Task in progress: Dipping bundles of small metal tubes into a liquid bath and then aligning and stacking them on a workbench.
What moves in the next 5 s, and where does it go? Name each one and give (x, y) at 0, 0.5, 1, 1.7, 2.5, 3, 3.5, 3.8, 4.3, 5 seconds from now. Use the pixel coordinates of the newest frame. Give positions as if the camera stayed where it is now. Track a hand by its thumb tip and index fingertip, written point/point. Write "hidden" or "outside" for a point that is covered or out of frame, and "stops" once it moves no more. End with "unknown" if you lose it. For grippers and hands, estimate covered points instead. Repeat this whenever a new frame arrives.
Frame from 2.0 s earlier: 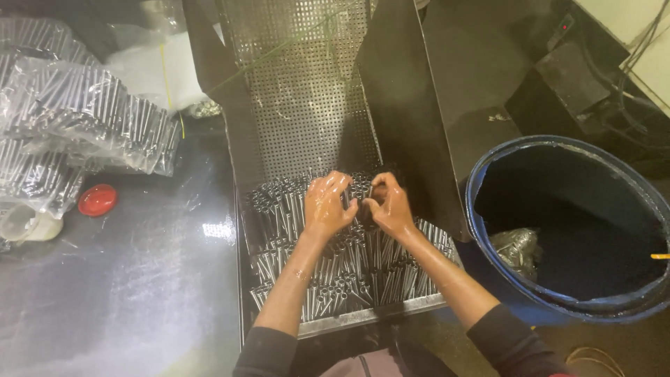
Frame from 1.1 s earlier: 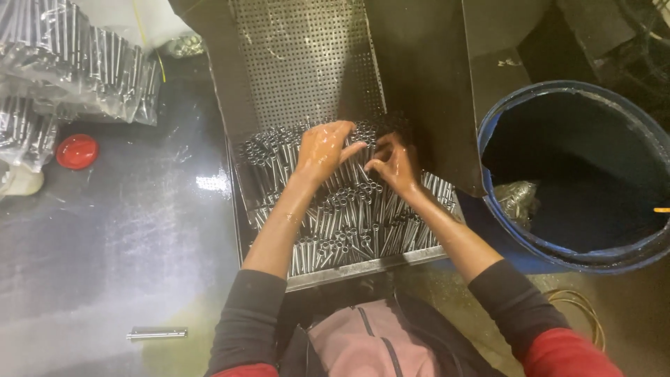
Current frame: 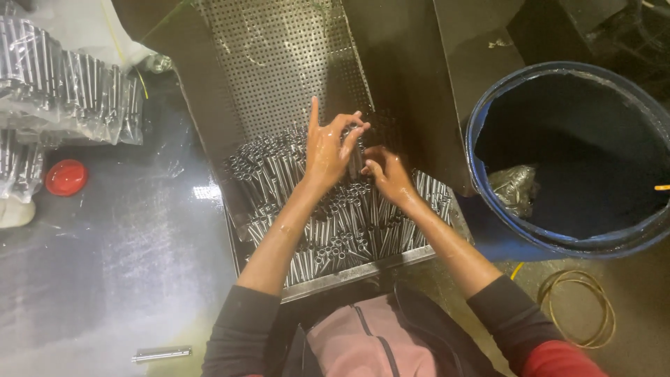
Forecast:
left hand: (361, 127)/(360, 124) (359, 160)/(361, 133) (347, 155)/(323, 130) (343, 156)/(313, 129) (277, 201)/(272, 195) (289, 204)/(275, 195) (306, 184)/(310, 176) (309, 188)/(307, 174) (275, 240)/(277, 231) (333, 231)/(305, 214)
right hand: (367, 162)/(364, 152) (364, 160)/(367, 148) (352, 165)/(365, 136) (331, 177)/(323, 146) (245, 158)/(262, 146) (238, 156)/(254, 141) (231, 163)/(240, 145) (231, 163)/(241, 148) (261, 132)/(261, 135) (306, 194)/(300, 197)

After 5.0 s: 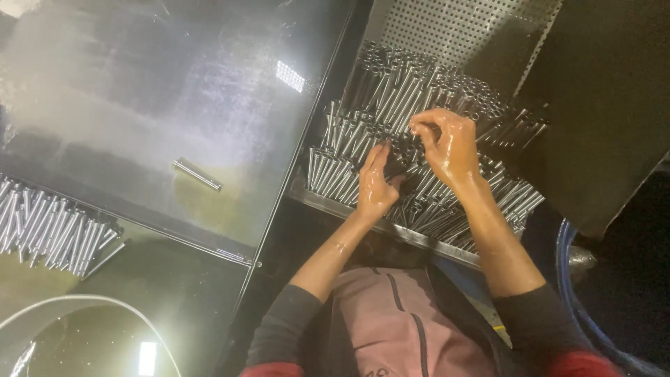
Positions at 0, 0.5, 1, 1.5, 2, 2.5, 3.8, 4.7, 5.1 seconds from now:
pair of metal tubes: (198, 175) (198, 175) (199, 170) (323, 141) (379, 145) hidden hidden hidden hidden
left hand: (402, 178)/(392, 145) (404, 183)/(394, 158) (404, 166)/(404, 151) (407, 198)/(394, 164) (409, 207)/(397, 164) (384, 201)/(382, 166) (154, 367)/(131, 366) outside outside
right hand: (417, 125)/(412, 124) (318, 178)/(315, 177) (213, 184)/(219, 180) (317, 157)/(313, 154) (371, 150)/(373, 142) (381, 138)/(379, 139) (152, 360)/(114, 345) outside/(96, 374) outside

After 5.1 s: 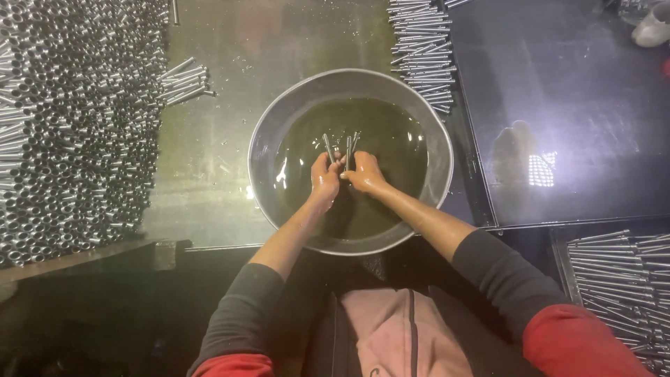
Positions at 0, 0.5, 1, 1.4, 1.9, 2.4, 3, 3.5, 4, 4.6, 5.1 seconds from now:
bundle of metal tubes: (340, 157) (345, 159) (340, 169) (341, 159) (350, 147) (334, 135) (344, 127) (271, 101) (508, 142) outside outside
left hand: (334, 164)/(340, 156) (343, 153)/(348, 158) (342, 164)/(349, 169) (335, 132)/(339, 157) (356, 160)/(350, 176) (348, 122)/(346, 130) (372, 118)/(363, 123) (289, 52)/(304, 67) (516, 149)/(521, 126) outside (655, 276)/(663, 278)
right hand: (342, 175)/(346, 164) (345, 176)/(353, 167) (350, 167)/(352, 153) (358, 165)/(356, 161) (341, 150)/(339, 159) (352, 166)/(351, 141) (363, 133)/(344, 137) (347, 168)/(341, 164) (583, 185)/(583, 169) outside outside

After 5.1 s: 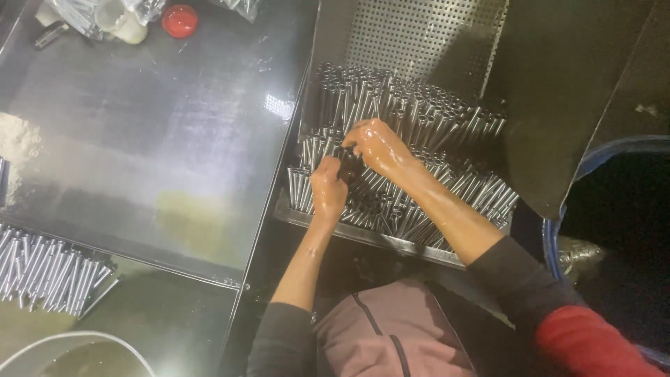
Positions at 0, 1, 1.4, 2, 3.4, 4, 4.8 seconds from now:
left hand: (343, 169)/(344, 169) (330, 174)/(330, 167) (328, 173)/(330, 158) (356, 173)/(351, 159) (304, 194)/(324, 182) outside outside
right hand: (355, 152)/(346, 149) (371, 111)/(380, 113) (346, 143)/(356, 142) (384, 125)/(385, 118) (320, 160)/(310, 157) outside outside

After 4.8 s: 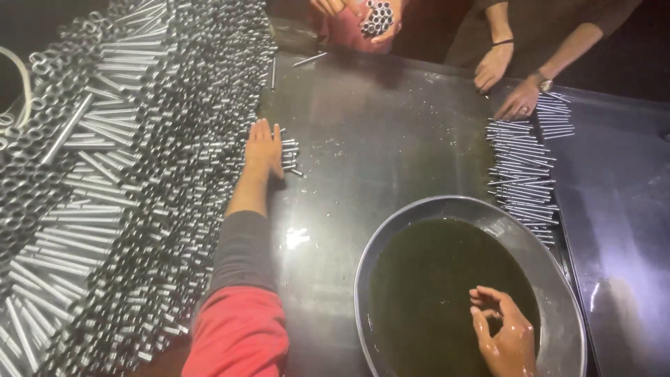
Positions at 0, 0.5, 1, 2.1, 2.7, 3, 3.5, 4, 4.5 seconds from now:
small bundle of metal tubes: (281, 155) (282, 153) (269, 236) (486, 310) (481, 296) (501, 300) hidden hidden hidden
left hand: (283, 178)/(277, 125) (279, 165)/(283, 149) (279, 228)/(262, 221) (499, 290)/(486, 294) (451, 300)/(454, 296) (483, 301)/(483, 301) (508, 307)/(554, 292) (533, 293)/(535, 290) (462, 287)/(481, 284)
right hand: (477, 308)/(478, 289) (449, 303)/(453, 282) (446, 300)/(443, 285) (491, 283)/(480, 283) (491, 303)/(493, 292) (501, 323)/(494, 277) (507, 288)/(500, 282) (536, 279)/(530, 292) (538, 285)/(520, 277)

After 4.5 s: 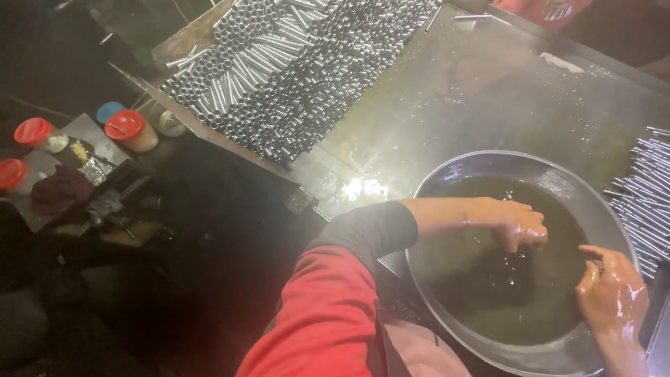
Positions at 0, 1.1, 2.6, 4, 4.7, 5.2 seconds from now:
thick bundle of metal tubes: hidden (308, 5) outside (329, 2) (333, 8) (403, 14)
left hand: (513, 240)/(535, 250) (283, 10)/(283, 13) outside (313, 17)/outside (315, 14)/outside (399, 49)/(405, 38)
right hand: (597, 268)/(580, 252) (514, 195)/(526, 185) outside/(294, 19) (302, 35)/(308, 41) (349, 84)/(353, 84) (406, 112)/(434, 99)

